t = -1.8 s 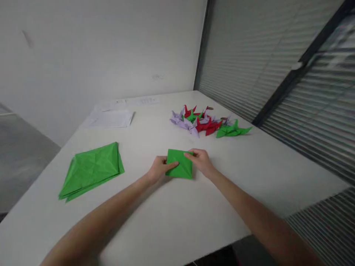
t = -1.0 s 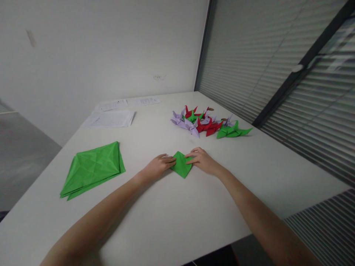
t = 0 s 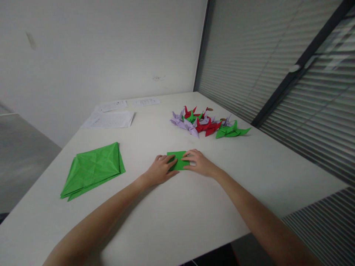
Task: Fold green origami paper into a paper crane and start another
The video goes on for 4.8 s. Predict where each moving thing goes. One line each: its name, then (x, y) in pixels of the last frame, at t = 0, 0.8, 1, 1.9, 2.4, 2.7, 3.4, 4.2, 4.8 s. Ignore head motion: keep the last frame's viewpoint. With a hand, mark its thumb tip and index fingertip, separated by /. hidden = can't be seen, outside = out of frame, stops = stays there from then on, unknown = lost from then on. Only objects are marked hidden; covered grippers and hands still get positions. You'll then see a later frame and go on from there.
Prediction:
left hand: (178, 172)/(179, 161) (174, 163)/(174, 162) (172, 158)/(173, 158) (178, 172)/(179, 170) (178, 172)/(179, 171) (177, 171)/(177, 172) (177, 170)/(176, 172) (179, 175)/(180, 170) (179, 184)/(184, 177)
right hand: (184, 167)/(180, 161) (185, 160)/(181, 160) (187, 156)/(188, 163) (188, 175)/(183, 172) (188, 175)/(183, 170) (188, 175)/(182, 168) (188, 174)/(183, 168) (187, 166)/(186, 169) (187, 158)/(189, 161)

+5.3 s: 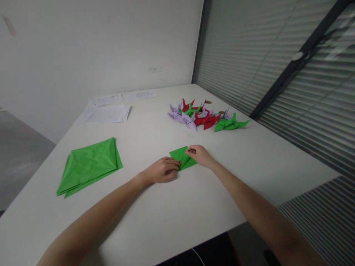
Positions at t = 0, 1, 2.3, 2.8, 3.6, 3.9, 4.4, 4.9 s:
left hand: (174, 173)/(180, 172) (177, 167)/(177, 170) (180, 169)/(181, 169) (179, 168)/(181, 169) (178, 168)/(180, 166) (177, 166)/(180, 165) (179, 171)/(179, 167) (177, 170)/(183, 168)
right hand: (186, 153)/(186, 154) (184, 150)/(186, 152) (185, 151)/(184, 152) (185, 151)/(184, 153) (185, 151)/(184, 153) (185, 152)/(184, 153) (185, 153)/(181, 151) (183, 164)/(181, 163)

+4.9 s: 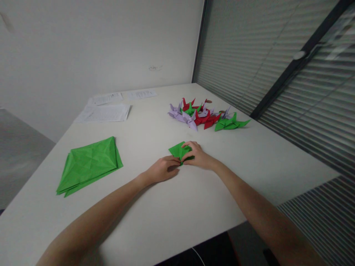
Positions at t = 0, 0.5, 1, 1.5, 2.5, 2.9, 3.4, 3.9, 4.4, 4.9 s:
right hand: (183, 164)/(181, 162) (181, 164)/(181, 164) (182, 163)/(181, 163) (182, 164)/(181, 164) (182, 164)/(181, 162) (181, 164)/(181, 162) (181, 164)/(180, 161) (188, 155)/(187, 153) (182, 150)/(181, 146) (182, 150)/(181, 146)

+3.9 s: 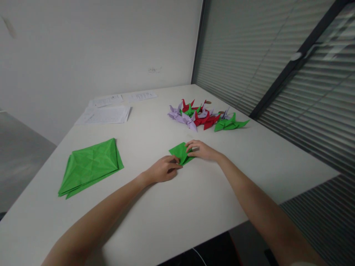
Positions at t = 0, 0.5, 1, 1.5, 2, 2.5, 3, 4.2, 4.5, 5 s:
left hand: (175, 170)/(184, 169) (175, 170)/(184, 170) (175, 171)/(185, 167) (173, 169)/(182, 162) (177, 170)/(184, 168) (177, 170)/(183, 167) (177, 171)/(184, 169) (177, 173)/(186, 166) (178, 173)/(187, 161) (177, 170)/(184, 168)
right hand: (188, 155)/(187, 154) (183, 151)/(181, 146) (182, 151)/(182, 146) (182, 152)/(182, 147) (182, 152)/(182, 147) (182, 152)/(182, 148) (184, 149)/(182, 148) stops

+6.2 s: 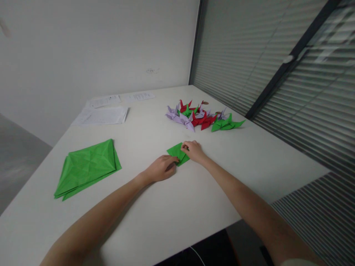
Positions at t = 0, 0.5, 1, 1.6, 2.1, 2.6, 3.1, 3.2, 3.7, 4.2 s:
left hand: (174, 167)/(181, 163) (176, 170)/(184, 162) (179, 172)/(184, 162) (181, 174)/(185, 161) (181, 174)/(185, 161) (182, 173)/(183, 158) (180, 171)/(177, 162) stops

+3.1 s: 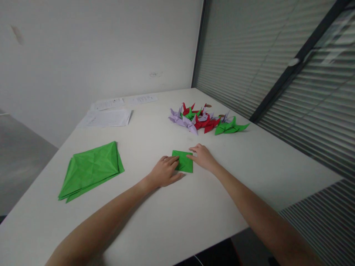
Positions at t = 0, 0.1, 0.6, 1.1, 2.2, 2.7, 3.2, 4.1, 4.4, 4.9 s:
left hand: (183, 175)/(180, 165) (183, 174)/(181, 165) (183, 173)/(182, 165) (182, 174)/(181, 166) (179, 167)/(180, 159) stops
right hand: (187, 154)/(188, 149) (188, 156)/(188, 152) (187, 156)/(189, 153) (186, 154)/(189, 154) (183, 156)/(180, 156) (182, 157)/(181, 156) (181, 155)/(182, 155) (180, 156)/(181, 157) (181, 158)/(181, 159) (181, 160)/(180, 160)

